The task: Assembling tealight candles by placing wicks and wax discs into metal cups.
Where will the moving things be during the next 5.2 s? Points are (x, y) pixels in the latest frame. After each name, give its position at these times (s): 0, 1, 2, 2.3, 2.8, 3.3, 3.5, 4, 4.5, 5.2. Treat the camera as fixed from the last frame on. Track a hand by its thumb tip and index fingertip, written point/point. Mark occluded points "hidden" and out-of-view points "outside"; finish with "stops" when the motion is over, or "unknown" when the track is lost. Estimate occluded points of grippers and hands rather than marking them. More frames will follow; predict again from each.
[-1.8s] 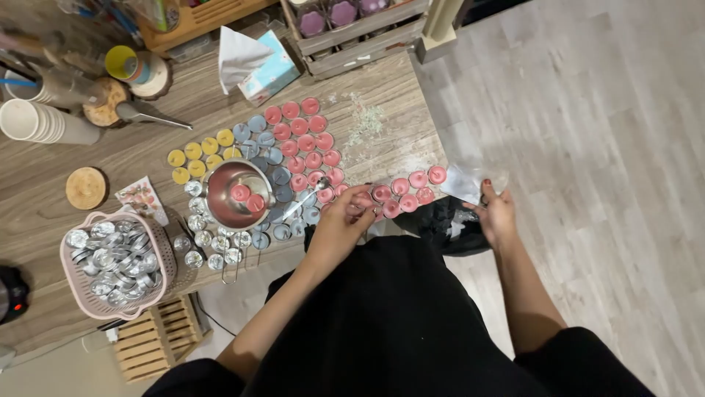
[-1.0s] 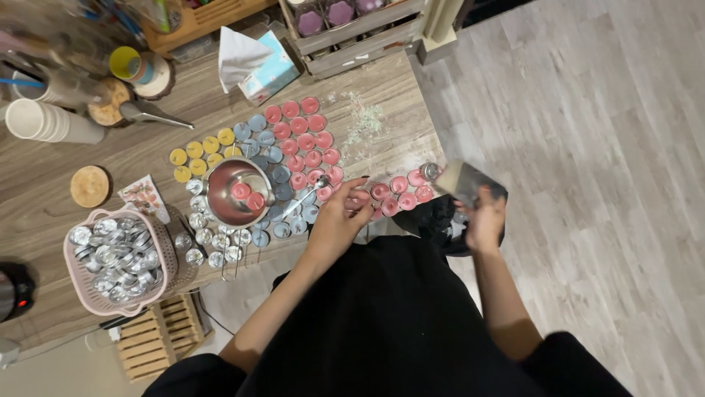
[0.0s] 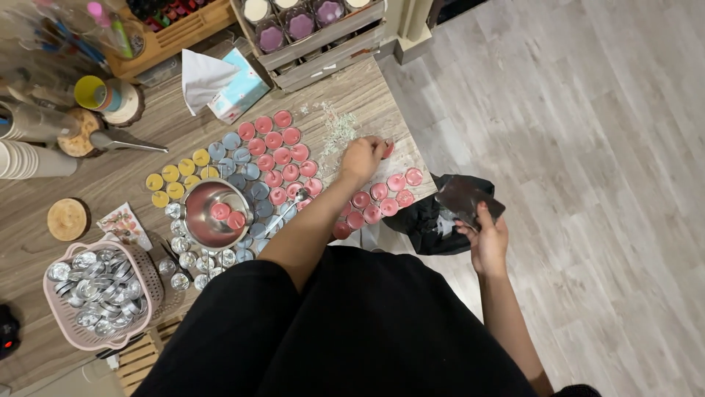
flat metal scraper: (469, 202) (421, 195) (451, 174) (431, 164) (448, 224) (433, 221) (433, 222) (428, 224) (439, 221) (427, 220)
pink tealight candle: (379, 191) (379, 191) (378, 185) (367, 166) (386, 173) stops
pink tealight candle: (360, 200) hidden hidden hidden hidden hidden hidden hidden (403, 202) (366, 158)
left hand: (385, 144)/(381, 146) (359, 188)/(358, 171) (383, 197)/(382, 173) (377, 175)/(367, 152) (397, 229)/(400, 194) (393, 225)/(397, 187) (395, 227)/(399, 187) (398, 224)/(403, 183) (399, 204)/(404, 186) (361, 174)/(353, 148)
right hand: (482, 204)/(476, 201) (430, 199)/(424, 196) (455, 179)/(452, 177) (436, 168)/(434, 169) (453, 233)/(450, 231) (440, 231)/(436, 229) (437, 232)/(433, 230) (431, 233)/(427, 235) (444, 231)/(438, 232) (433, 230)/(426, 230)

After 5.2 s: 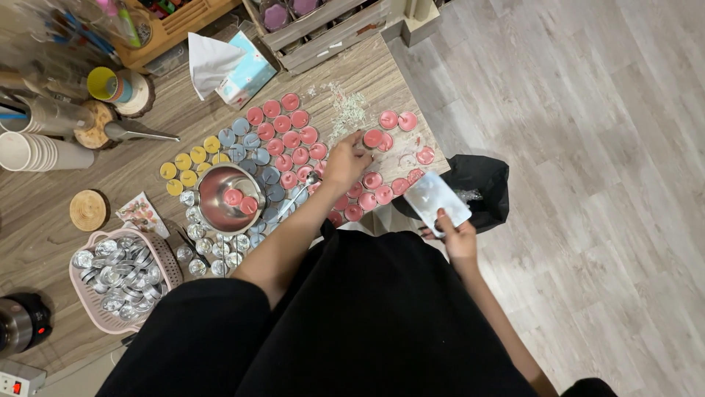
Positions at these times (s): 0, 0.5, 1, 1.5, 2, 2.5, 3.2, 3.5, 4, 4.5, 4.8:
flat metal scraper: (436, 202) (428, 214) (428, 217) (433, 218) (457, 214) (428, 192) (422, 190) (413, 183) (418, 185) (454, 177) (455, 178)
left hand: (369, 157)/(360, 132) (380, 212)/(386, 180) (383, 216)/(391, 184) (401, 208)/(413, 185) (368, 158)/(375, 150) (377, 143)/(379, 131) (376, 169)/(387, 154) (382, 186)/(381, 162) (381, 191)/(377, 161) (366, 197)/(366, 169) (363, 215)/(373, 189)
right hand: (443, 212)/(436, 212) (429, 225)/(423, 227) (428, 228)/(421, 227) (436, 229)/(430, 226) (461, 223)/(454, 223) (428, 203)/(422, 202) (424, 200)/(419, 201) (416, 191)/(413, 191) (420, 191)/(416, 193) (457, 183)/(451, 186) (455, 184)/(449, 187)

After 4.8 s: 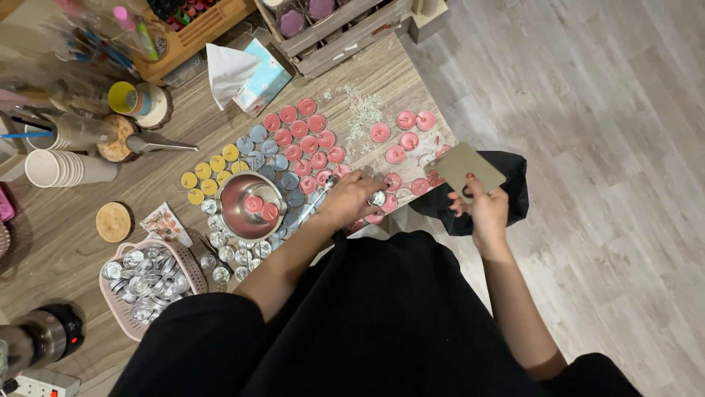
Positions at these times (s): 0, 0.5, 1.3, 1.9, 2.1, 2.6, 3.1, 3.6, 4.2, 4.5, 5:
flat metal scraper: (469, 171) (473, 172) (485, 173) (432, 204) (430, 209) (423, 213) (456, 207) (490, 198) (506, 189) (441, 208) (419, 217)
pink tealight candle: (377, 198) (372, 182) (402, 101) stops
pink tealight candle: hidden hidden hidden (391, 199) (389, 199) (397, 199) (405, 198) (413, 177) (424, 146) (431, 128) (431, 128)
left hand: (377, 213)/(385, 186) (370, 196)/(376, 170) (401, 96)/(394, 92) (366, 182)/(369, 170) (378, 214)/(381, 186) (382, 211)/(390, 184) (398, 209)/(403, 184) (418, 204)/(423, 177) (438, 148)/(452, 128) (408, 165)/(412, 145) (374, 228)/(375, 196)
right hand: (470, 176)/(464, 180) (476, 178)/(469, 184) (486, 181)/(478, 187) (431, 215)/(427, 217) (429, 220)/(423, 223) (425, 221)/(417, 220) (456, 214)/(447, 211) (491, 206)/(479, 206) (506, 197)/(496, 197) (442, 219)/(436, 220) (417, 228)/(412, 234)

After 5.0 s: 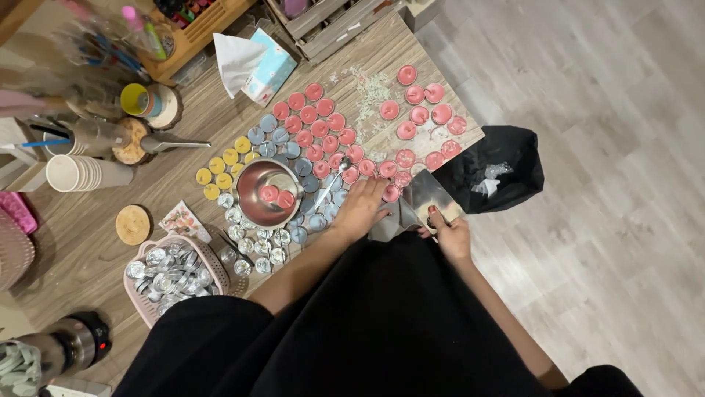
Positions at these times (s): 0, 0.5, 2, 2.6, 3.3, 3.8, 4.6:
flat metal scraper: (432, 198) (456, 196) (474, 168) (427, 171) (423, 174) (482, 169) (429, 173)
pink tealight candle: hidden hidden hidden (388, 169) (384, 170) (390, 125) (426, 100)
left hand: (388, 212)/(386, 179) (393, 205)/(394, 176) (402, 98)/(399, 81) (387, 187)/(381, 155) (388, 182)/(385, 157) (401, 136)/(392, 115) (365, 159)/(358, 139)
right hand: (430, 209)/(425, 216) (457, 209)/(454, 213) (478, 180)/(470, 185) (426, 183)/(424, 184) (426, 182)/(422, 184) (481, 178)/(477, 181) (433, 186)/(432, 190)

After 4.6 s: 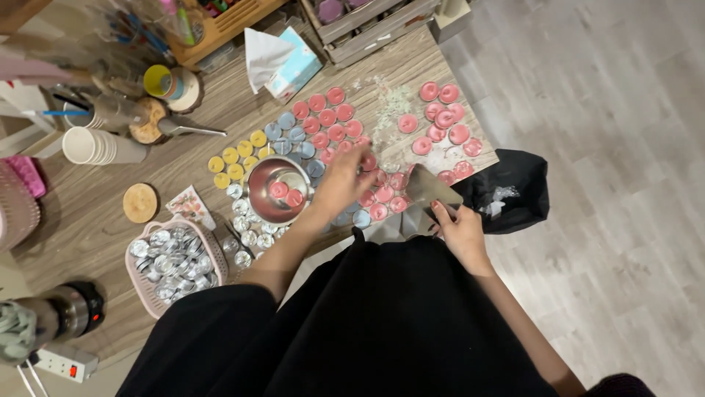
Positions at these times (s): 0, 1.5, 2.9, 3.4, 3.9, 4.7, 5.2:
flat metal scraper: (432, 191) (459, 181) (393, 176) (404, 171) (410, 172) (491, 151) (398, 106)
pink tealight candle: (368, 162) (384, 194) (368, 174) (376, 162) (378, 173) (421, 143) hidden
left hand: (371, 169)/(366, 148) (380, 198)/(381, 187) (343, 179)/(340, 169) (364, 183)/(365, 155) (375, 180)/(374, 157) (417, 145)/(410, 128) (327, 142)/(318, 135)
right hand: (434, 204)/(432, 208) (463, 188)/(458, 193) (392, 183)/(391, 191) (403, 178)/(401, 184) (411, 181)/(412, 186) (493, 162)/(487, 162) (400, 114)/(402, 114)

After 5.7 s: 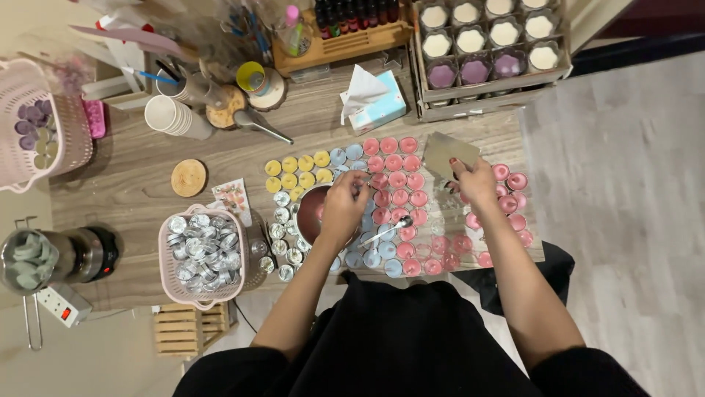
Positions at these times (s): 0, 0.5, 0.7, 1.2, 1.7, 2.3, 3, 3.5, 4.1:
flat metal scraper: (449, 156) (444, 165) (451, 156) (436, 154) (443, 163) (438, 172) (452, 186) (444, 188) (455, 193)
left hand: (368, 185)/(366, 175) (372, 175)/(370, 163) (365, 179)/(364, 168) (356, 184)/(354, 173) (342, 199)/(340, 188) (344, 201)/(343, 189) (344, 210)/(341, 197) (347, 205)/(345, 192) (307, 222)/(305, 210)
right hand: (454, 160)/(454, 161) (450, 167)/(452, 170) (452, 162)/(452, 164) (441, 158)/(440, 161) (446, 171)/(448, 172) (446, 173)/(444, 176) (453, 188)/(456, 195) (446, 186)/(449, 193) (453, 196)/(453, 201)

